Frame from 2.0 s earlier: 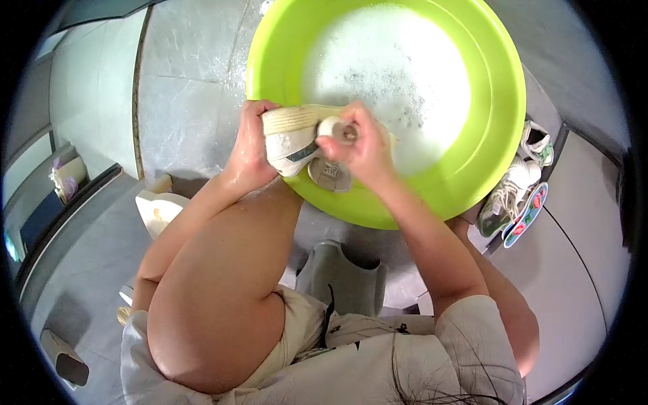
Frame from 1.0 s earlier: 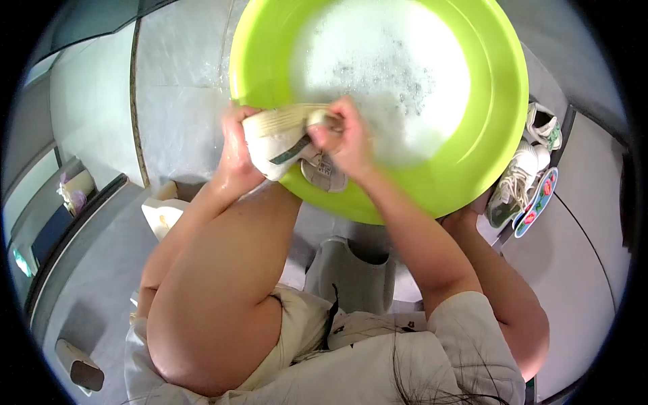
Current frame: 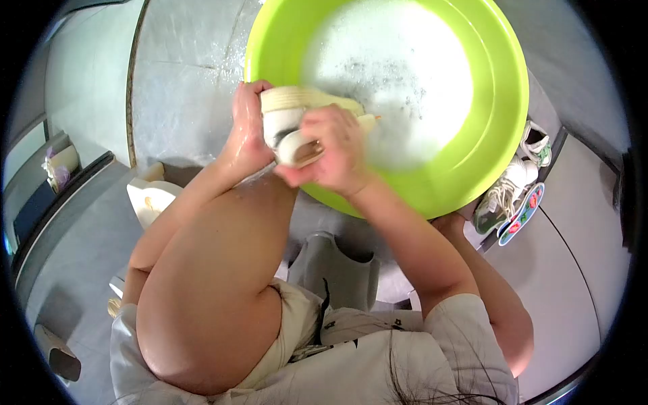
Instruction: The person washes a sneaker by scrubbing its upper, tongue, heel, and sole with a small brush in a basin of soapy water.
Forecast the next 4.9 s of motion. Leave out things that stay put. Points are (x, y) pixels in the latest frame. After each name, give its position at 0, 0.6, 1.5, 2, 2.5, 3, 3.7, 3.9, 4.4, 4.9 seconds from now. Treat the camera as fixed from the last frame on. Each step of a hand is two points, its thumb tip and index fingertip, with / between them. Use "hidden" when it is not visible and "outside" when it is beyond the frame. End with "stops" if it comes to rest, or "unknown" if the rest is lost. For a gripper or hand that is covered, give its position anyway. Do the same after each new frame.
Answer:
white sneaker with green stripe and mint laces: (292, 114) (304, 123) (300, 72) (251, 104) (262, 84) (259, 70) (243, 65) (262, 47) (248, 68) (233, 42)
small cream scrubbing brush: (304, 149) (357, 126) (405, 160) (344, 106) (363, 81) (398, 60) (275, 95) (239, 94) (278, 108) (312, 61)
left hand: (296, 135)/(270, 88) (299, 128)/(272, 85) (223, 44)/outside (191, 101)/(197, 95) (221, 68)/(264, 61) (183, 72)/(266, 46) (208, 56)/(259, 40) (221, 64)/(264, 59) (208, 66)/(252, 51) (171, 74)/(218, 35)
right hand: (274, 166)/(303, 133) (337, 134)/(356, 126) (410, 97)/(388, 99) (319, 137)/(320, 83) (348, 105)/(341, 66) (398, 60)/(405, 45) (256, 114)/(272, 75) (232, 116)/(242, 71) (257, 126)/(268, 87) (280, 76)/(321, 43)

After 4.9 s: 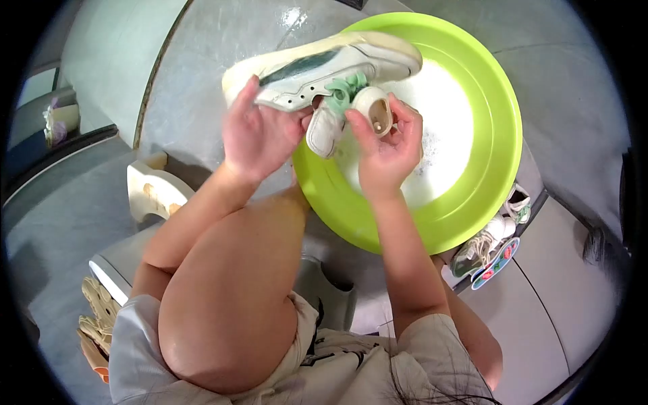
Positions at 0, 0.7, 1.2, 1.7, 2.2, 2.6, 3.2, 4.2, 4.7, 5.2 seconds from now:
white sneaker with green stripe and mint laces: (322, 73) (313, 74) (325, 57) (322, 55) (474, 71) hidden hidden (557, 359) hidden hidden
small cream scrubbing brush: (376, 112) (325, 99) (428, 76) (388, 46) (605, 107) hidden hidden hidden outside hidden
left hand: (254, 75)/(311, 61) (294, 86)/(325, 79) (273, 49)/(315, 47) (362, 32)/(388, 47) outside/(518, 48) unknown
right hand: (349, 116)/(385, 100) (309, 113)/(335, 72) (427, 60)/(437, 55) (378, 56)/(404, 21) unknown

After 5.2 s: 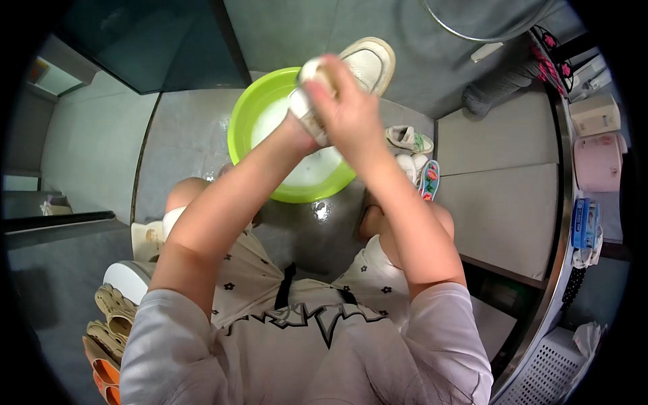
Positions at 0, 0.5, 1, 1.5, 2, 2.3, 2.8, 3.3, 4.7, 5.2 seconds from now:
white sneaker with green stripe and mint laces: (356, 71) (315, 84) (303, 72) (312, 76) (300, 71) (289, 59) (290, 67) (294, 70) (311, 70) (314, 63)
small cream scrubbing brush: (317, 76) (326, 65) (324, 80) (352, 66) (344, 76) (280, 144) (385, 86) (328, 85) (315, 118) (300, 99)
left hand: (321, 66)/(347, 70) (297, 61)/(322, 60) (285, 49)/(316, 50) (292, 51)/(327, 52) (274, 49)/(307, 43) (259, 40)/(292, 33) (250, 42)/(288, 33) (269, 46)/(302, 44) (286, 55)/(324, 50) (286, 56)/(316, 55)
right hand: (304, 91)/(319, 61) (317, 73)/(332, 52) (313, 87)/(329, 60) (327, 80)/(346, 51) (332, 80)/(352, 50) (282, 153)/(289, 118) (384, 86)/(389, 64) (318, 109)/(333, 60) (302, 134)/(310, 84) (292, 132)/(304, 77)

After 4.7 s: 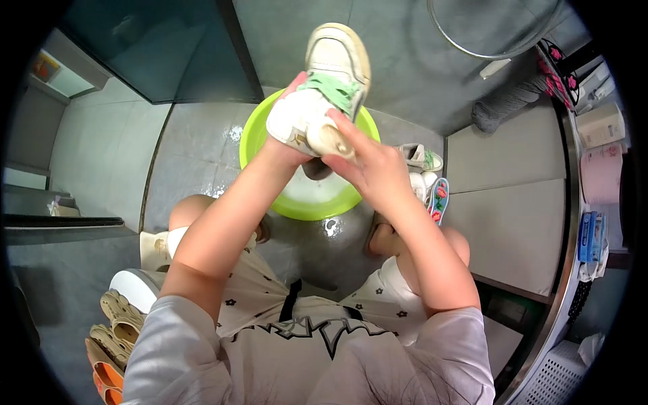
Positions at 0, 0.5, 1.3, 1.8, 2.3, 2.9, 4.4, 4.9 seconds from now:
white sneaker with green stripe and mint laces: (326, 91) (330, 83) (305, 82) (307, 81) (354, 106) (323, 97) (290, 150) (286, 155)
small cream scrubbing brush: (331, 140) (317, 122) (351, 154) (333, 151) (350, 96) (421, 102) (344, 145) (308, 145)
left hand: (302, 75)/(339, 71) (302, 76)/(332, 76) (275, 67)/(310, 58) (277, 64)/(315, 58) (320, 93)/(354, 90) (273, 67)/(326, 67) (280, 166)/(271, 164) (284, 165)/(270, 170)
right hand: (317, 156)/(326, 106) (308, 154)/(321, 99) (344, 171)/(359, 128) (326, 172)/(335, 126) (336, 119)/(363, 73) (410, 103)/(411, 102) (333, 145)/(345, 150) (303, 149)/(316, 150)

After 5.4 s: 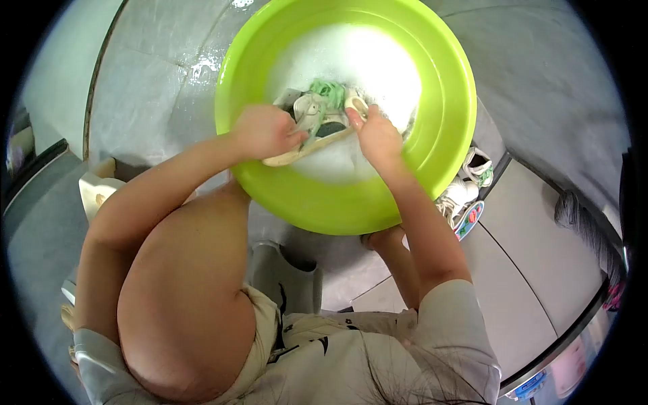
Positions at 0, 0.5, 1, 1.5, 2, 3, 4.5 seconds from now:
white sneaker with green stripe and mint laces: (316, 119) (315, 117) (318, 131) (314, 117) (311, 101) (307, 118) (304, 118)
small cream scrubbing brush: (355, 106) (335, 126) (347, 123) (389, 118) (301, 118) (339, 98) (335, 103)
left hand: (304, 134)/(275, 138) (303, 142)/(276, 143) (301, 148)/(278, 145) (298, 139)/(271, 142) (298, 150)/(268, 142) stops
right hand: (348, 111)/(369, 115) (336, 126)/(360, 128) (338, 131)/(360, 135) (372, 114)/(382, 119) (307, 112)/(322, 113) (330, 96)/(339, 120) (320, 102)/(328, 116)

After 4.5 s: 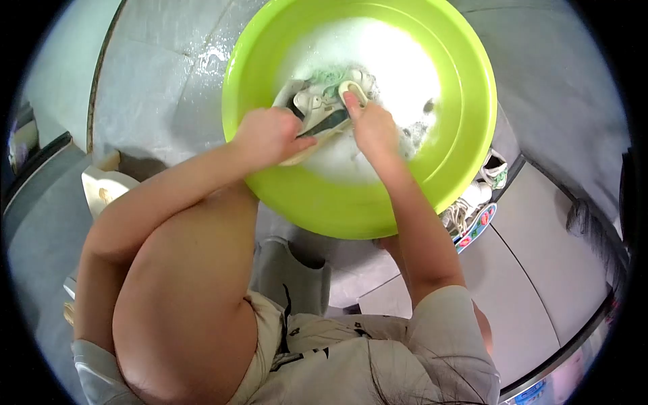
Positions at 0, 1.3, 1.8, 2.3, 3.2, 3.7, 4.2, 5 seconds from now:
white sneaker with green stripe and mint laces: (319, 111) (294, 106) (285, 118) (289, 114) (286, 115) (287, 102) (284, 118) (288, 119)
small cream scrubbing brush: (352, 96) (291, 139) (314, 113) (302, 135) (372, 92) (270, 134) (311, 96) (320, 90)
left hand: (310, 144)/(282, 139) (271, 156)/(268, 137) (265, 155)/(265, 139) (265, 159)/(266, 142) (264, 161)/(262, 137) (271, 163)/(272, 141) (273, 163)/(271, 142) (275, 165)/(274, 149)
right hand: (337, 95)/(344, 110) (283, 150)/(300, 149) (304, 124)/(317, 126) (294, 153)/(308, 147) (357, 89)/(365, 102) (260, 151)/(294, 151) (299, 99)/(317, 107) (311, 96)/(338, 116)

